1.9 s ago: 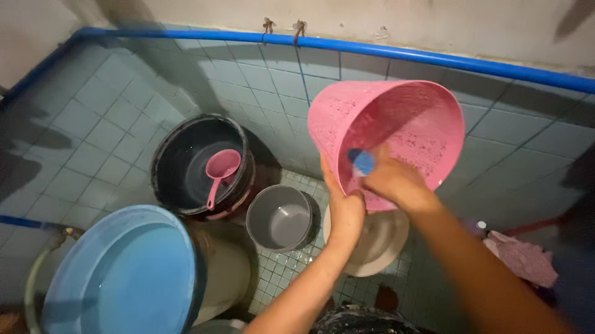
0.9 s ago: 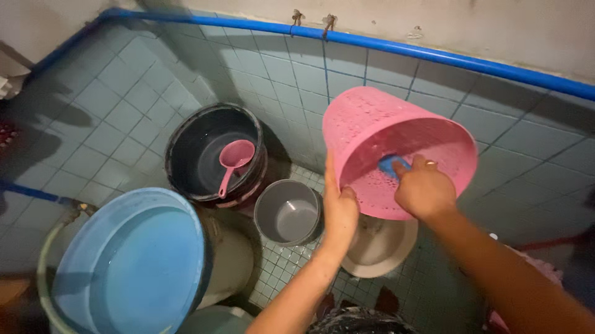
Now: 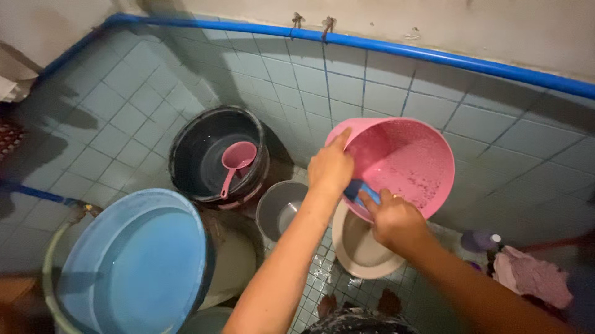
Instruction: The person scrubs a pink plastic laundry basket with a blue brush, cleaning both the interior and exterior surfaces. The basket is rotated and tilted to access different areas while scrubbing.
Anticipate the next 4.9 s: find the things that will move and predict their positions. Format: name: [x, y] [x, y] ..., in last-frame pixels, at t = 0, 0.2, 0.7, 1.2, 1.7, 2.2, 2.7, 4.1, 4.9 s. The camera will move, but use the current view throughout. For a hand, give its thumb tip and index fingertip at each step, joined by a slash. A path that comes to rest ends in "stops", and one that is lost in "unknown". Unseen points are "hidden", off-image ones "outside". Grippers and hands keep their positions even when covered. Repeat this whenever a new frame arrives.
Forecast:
pink plastic laundry basket: [392, 167] [380, 163] [385, 163] [384, 154] [392, 162] [420, 177] [413, 175] [410, 169] [406, 166]
blue scrub brush: [362, 194] [369, 191] [368, 189] [373, 185] [378, 181] [374, 188] [370, 195] [379, 192] [377, 183]
left hand: [346, 155]/[348, 128] [353, 152]/[358, 120] [334, 152]/[346, 122] [356, 156]/[353, 122] [338, 144]/[347, 119] [363, 144]/[367, 130] [365, 141]/[379, 121] [351, 159]/[355, 140] [367, 188]/[348, 162]
right hand: [377, 221]/[362, 190] [367, 218]/[364, 207] [366, 228]/[359, 194] [372, 207]/[379, 185] [375, 206]/[376, 199] [361, 181]/[358, 173] [375, 222]/[354, 199] [389, 217]/[372, 202] [381, 212]/[375, 199]

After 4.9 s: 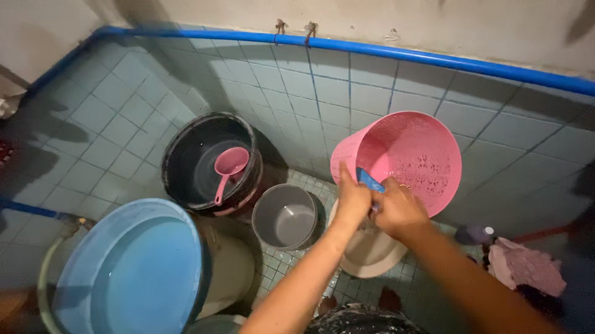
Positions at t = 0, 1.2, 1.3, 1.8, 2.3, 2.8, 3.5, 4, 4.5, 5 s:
pink plastic laundry basket: [398, 164] [432, 175] [438, 173] [406, 173] [386, 185] [387, 159] [380, 156] [360, 176] [370, 190] [384, 196]
blue scrub brush: [370, 182] [402, 175] [405, 173] [364, 200] [402, 201] [444, 202] [417, 214] [400, 190] [426, 169] [427, 158]
left hand: [360, 187]/[341, 162] [362, 185]/[363, 148] [362, 181]/[364, 147] [351, 167]/[350, 149] [352, 164]/[337, 154] [339, 189]/[367, 203] [338, 181]/[343, 178] [327, 175]/[324, 170] [339, 171]/[343, 170] [338, 170]/[343, 175]
right hand: [375, 210]/[369, 198] [409, 187]/[403, 176] [407, 189]/[407, 176] [356, 227]/[369, 190] [399, 190]/[401, 184] [440, 175]/[427, 159] [437, 198]/[411, 201] [402, 211]/[409, 192] [418, 188]/[427, 169] [427, 175]/[437, 154]

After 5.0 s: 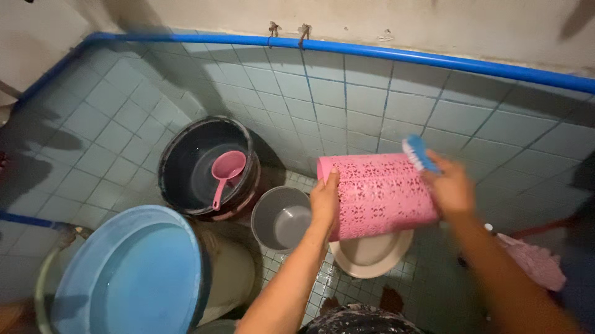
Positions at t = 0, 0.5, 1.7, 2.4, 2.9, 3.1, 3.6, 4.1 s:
pink plastic laundry basket: [379, 196] [388, 195] [389, 203] [396, 214] [382, 211] [383, 207] [383, 203] [385, 196]
blue scrub brush: [421, 157] [451, 181] [373, 174] [401, 140] [396, 114] [419, 106] [405, 102] [432, 97]
left hand: [333, 171]/[338, 176] [365, 186]/[369, 192] [374, 192]/[373, 186] [376, 203]/[385, 185] [388, 147]/[379, 158] [367, 127]/[361, 151] [366, 122]/[358, 147] [370, 129]/[359, 147]
right hand: [423, 174]/[431, 153] [454, 179]/[446, 170] [371, 196]/[377, 168] [396, 155]/[405, 144] [384, 132]/[408, 132] [403, 117]/[418, 113] [392, 120]/[410, 114] [411, 116]/[430, 107]

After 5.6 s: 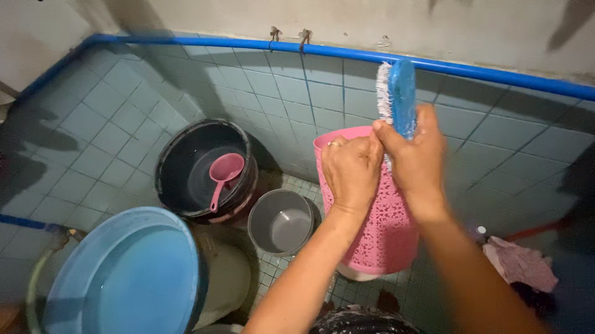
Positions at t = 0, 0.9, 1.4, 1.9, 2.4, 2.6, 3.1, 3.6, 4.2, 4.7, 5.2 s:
pink plastic laundry basket: [374, 202] [371, 207] [376, 208] [364, 205] [377, 217] [372, 213] [369, 207] [371, 210] [365, 203] [375, 214] [367, 206]
blue scrub brush: [397, 106] [408, 100] [435, 101] [384, 108] [428, 103] [414, 102] [375, 107] [459, 103] [378, 105] [441, 94] [414, 98]
left hand: [382, 134]/[370, 159] [343, 123]/[335, 149] [328, 122]/[327, 143] [360, 130]/[353, 157] [325, 130]/[325, 156] [322, 128]/[325, 153] [332, 126]/[330, 149] [307, 115]/[309, 141] [365, 134]/[355, 155] [315, 121]/[315, 149] [343, 127]/[334, 143]
right hand: [381, 123]/[399, 122] [390, 116]/[407, 107] [415, 113]/[427, 107] [369, 130]/[384, 123] [411, 118]/[422, 110] [397, 118]/[414, 112] [369, 137]/[397, 127] [438, 120]/[444, 105] [364, 128]/[383, 123] [421, 111]/[428, 90] [393, 115]/[407, 110]

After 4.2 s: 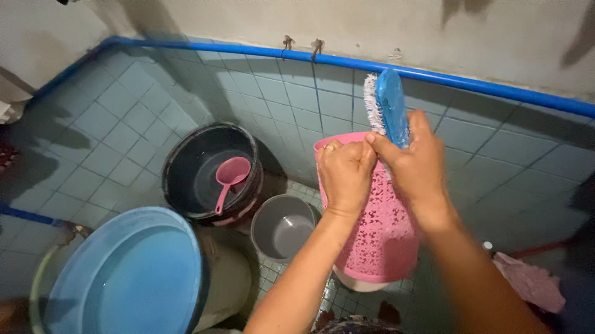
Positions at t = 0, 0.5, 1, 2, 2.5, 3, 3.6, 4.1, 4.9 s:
pink plastic laundry basket: [372, 210] [380, 221] [373, 213] [371, 208] [367, 208] [378, 210] [373, 202] stops
blue scrub brush: [388, 113] [451, 105] [424, 108] [444, 106] [374, 115] [380, 117] [385, 162] [399, 153] [388, 158]
left hand: [374, 141]/[363, 162] [325, 127]/[323, 154] [352, 133]/[342, 149] [313, 125]/[313, 151] [360, 141]/[351, 167] [332, 132]/[331, 159] [324, 131]/[325, 155] [320, 131]/[320, 157] [326, 134]/[327, 159]
right hand: [373, 135]/[391, 131] [430, 121]/[438, 101] [402, 124]/[416, 119] [425, 121]/[433, 104] [360, 140]/[381, 136] [371, 148]/[395, 138] [376, 184]/[403, 137] [382, 170]/[411, 127] [375, 178]/[400, 136]

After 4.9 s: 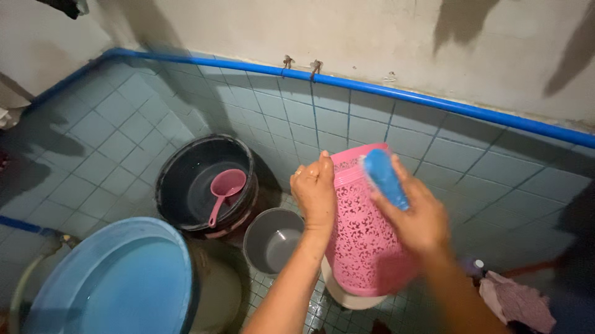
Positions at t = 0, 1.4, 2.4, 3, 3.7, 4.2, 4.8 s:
pink plastic laundry basket: [372, 221] [370, 233] [383, 203] [402, 199] [399, 206] [380, 226] [378, 236]
blue scrub brush: [385, 180] [417, 154] [437, 140] [430, 131] [437, 137] [393, 139] [447, 142]
left hand: [326, 154]/[325, 178] [353, 155]/[344, 181] [330, 175]/[325, 170] [378, 158]/[378, 146] [367, 165]/[369, 144] [381, 158]/[377, 165] [330, 141]/[326, 168]
right hand: [372, 198]/[397, 159] [402, 159]/[415, 163] [412, 153]/[436, 155] [409, 147]/[438, 141] [415, 151]/[442, 157] [375, 154]/[397, 158] [430, 147]/[431, 137]

